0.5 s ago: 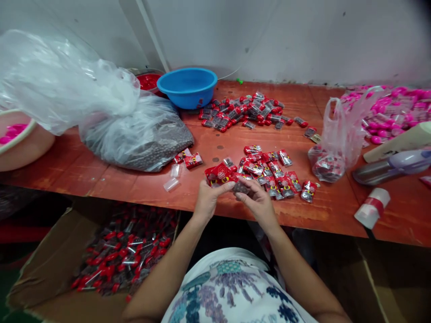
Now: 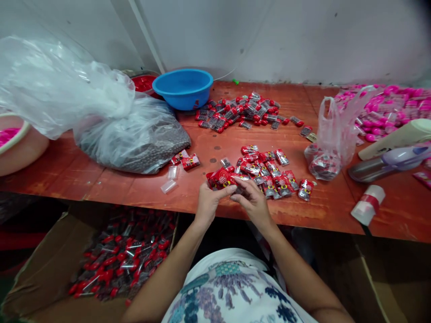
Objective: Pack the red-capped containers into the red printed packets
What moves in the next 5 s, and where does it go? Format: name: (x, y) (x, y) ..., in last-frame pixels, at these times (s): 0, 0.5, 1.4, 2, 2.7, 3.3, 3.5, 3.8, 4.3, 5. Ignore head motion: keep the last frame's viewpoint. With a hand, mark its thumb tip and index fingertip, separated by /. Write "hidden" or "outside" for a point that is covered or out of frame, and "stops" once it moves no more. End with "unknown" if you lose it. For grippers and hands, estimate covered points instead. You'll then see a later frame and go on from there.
red printed packet: (225, 180) (238, 181) (238, 181) hidden hidden hidden hidden hidden hidden hidden
red printed packet: (212, 179) (219, 175) (203, 165) (208, 171) (197, 180) (157, 175) (147, 177) (141, 178) (144, 178) hidden
red-capped container: hidden hidden (237, 127) (232, 177) (217, 180) (166, 182) (156, 184) (151, 182) (153, 182) (160, 191)
stack of empty red printed packets: (191, 161) (191, 161) (191, 161) (191, 161) (191, 161) (191, 161) (191, 161) (191, 164) (175, 164) (183, 167)
left hand: (236, 188)/(231, 180) (228, 172)/(232, 169) (204, 160)/(203, 159) (213, 166)/(209, 164) (201, 173)/(194, 160) (167, 183)/(170, 178) (155, 185)/(159, 179) (150, 186)/(154, 177) (153, 188)/(156, 177) (162, 197)/(168, 184)
right hand: (234, 195)/(235, 178) (254, 174)/(257, 165) (239, 131)/(239, 129) (231, 180)/(228, 172) (218, 184)/(218, 176) (190, 163)/(185, 161) (186, 152)/(184, 150) (187, 150)/(185, 150) (169, 154)/(169, 152) (166, 185)/(160, 182)

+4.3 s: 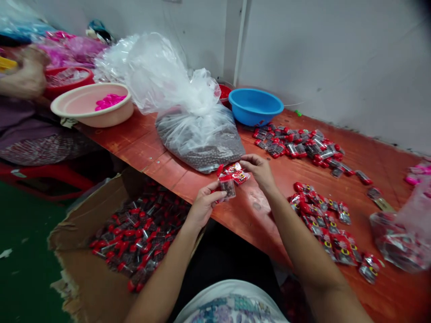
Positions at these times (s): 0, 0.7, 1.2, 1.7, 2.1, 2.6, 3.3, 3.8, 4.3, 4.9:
red printed packet: (222, 180) hidden hidden (234, 208) (235, 212) (237, 217) (246, 216) (257, 224) (238, 215) (240, 215)
red-capped container: (228, 188) (241, 199) (248, 203) (247, 209) (247, 214) (253, 214) (263, 222) (279, 231) (257, 231) (261, 229)
left hand: (228, 193)/(231, 183) (245, 210)/(249, 198) (249, 215)/(255, 203) (241, 191)/(252, 197) (248, 204)/(251, 203) (248, 209)/(254, 207) (260, 229)/(257, 207) (264, 238)/(264, 233) (240, 218)/(237, 216) (251, 221)/(246, 215)
right hand: (241, 164)/(239, 161) (255, 202)/(246, 194) (251, 229)/(255, 193) (249, 236)/(253, 200) (247, 238)/(252, 202) (250, 240)/(258, 203) (257, 232)/(270, 208) (268, 239)/(281, 220) (254, 245)/(260, 221) (262, 239)/(263, 221)

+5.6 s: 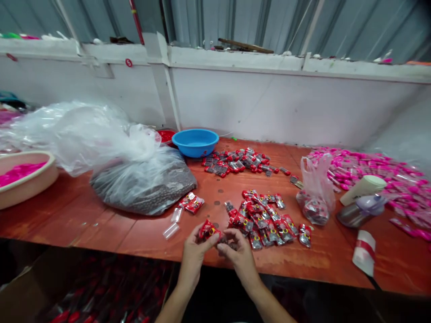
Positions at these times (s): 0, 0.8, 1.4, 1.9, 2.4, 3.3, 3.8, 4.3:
red printed packet: (207, 231) (227, 227) (247, 239) (243, 215) hidden hidden hidden hidden
red-capped container: (229, 240) (241, 239) (254, 244) (243, 215) hidden hidden hidden hidden
pile of filled red packets: (264, 220) (264, 220) (264, 220) (263, 214) (266, 233) outside stops
pair of filled red packets: hidden hidden hidden (255, 193) (255, 193) (255, 193) (291, 233) (347, 297)
left hand: (219, 235)/(212, 224) (237, 237)/(229, 228) (258, 236)/(254, 232) unknown
right hand: (219, 244)/(222, 233) (238, 252)/(240, 226) (264, 252)/(261, 241) (282, 199)/(280, 189) (279, 220)/(270, 208) outside outside outside

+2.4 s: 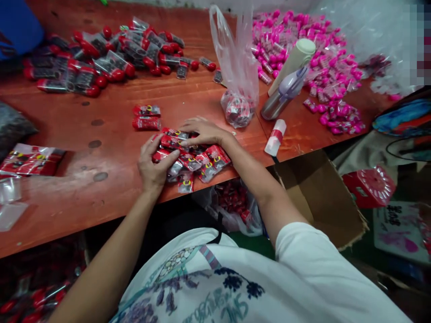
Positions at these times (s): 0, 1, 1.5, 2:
pile of filled red packets: (191, 159) (243, 200) stops
pair of filled red packets: (147, 118) (147, 118) (205, 155) (251, 184)
right hand: (183, 146)/(176, 132) (287, 201)/(284, 199) (246, 199)/(246, 197) (248, 219)/(248, 220)

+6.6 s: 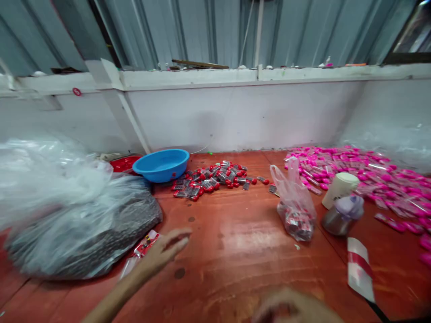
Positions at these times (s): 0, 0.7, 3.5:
pile of red-capped containers: (211, 179) (208, 181) (219, 221)
left hand: (187, 242)/(193, 237) (196, 169)/(194, 163) (202, 186)/(204, 180)
right hand: (261, 312)/(252, 310) (221, 161)/(223, 158) (215, 178)/(214, 176)

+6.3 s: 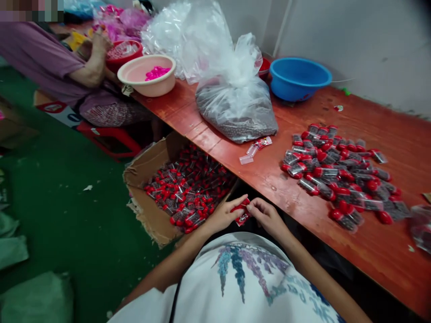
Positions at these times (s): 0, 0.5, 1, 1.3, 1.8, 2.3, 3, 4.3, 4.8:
stack of empty red printed packets: (242, 212) (218, 203) (235, 192) (255, 178) (266, 161) (264, 161) (264, 160) (259, 161) (268, 187)
left hand: (245, 210)/(249, 195) (219, 201)/(221, 192) (238, 189)/(238, 179) (259, 179)/(259, 165) (264, 162)/(269, 154) (265, 160)/(268, 154) (263, 159)/(268, 151) unknown
right hand: (249, 206)/(250, 213) (259, 213)/(257, 215) (252, 197)/(247, 188) (255, 184)/(255, 173) (268, 164)/(273, 155) (270, 162)/(269, 157) (267, 161)/(268, 155) (269, 161)/(265, 158) (279, 178)/(273, 178)

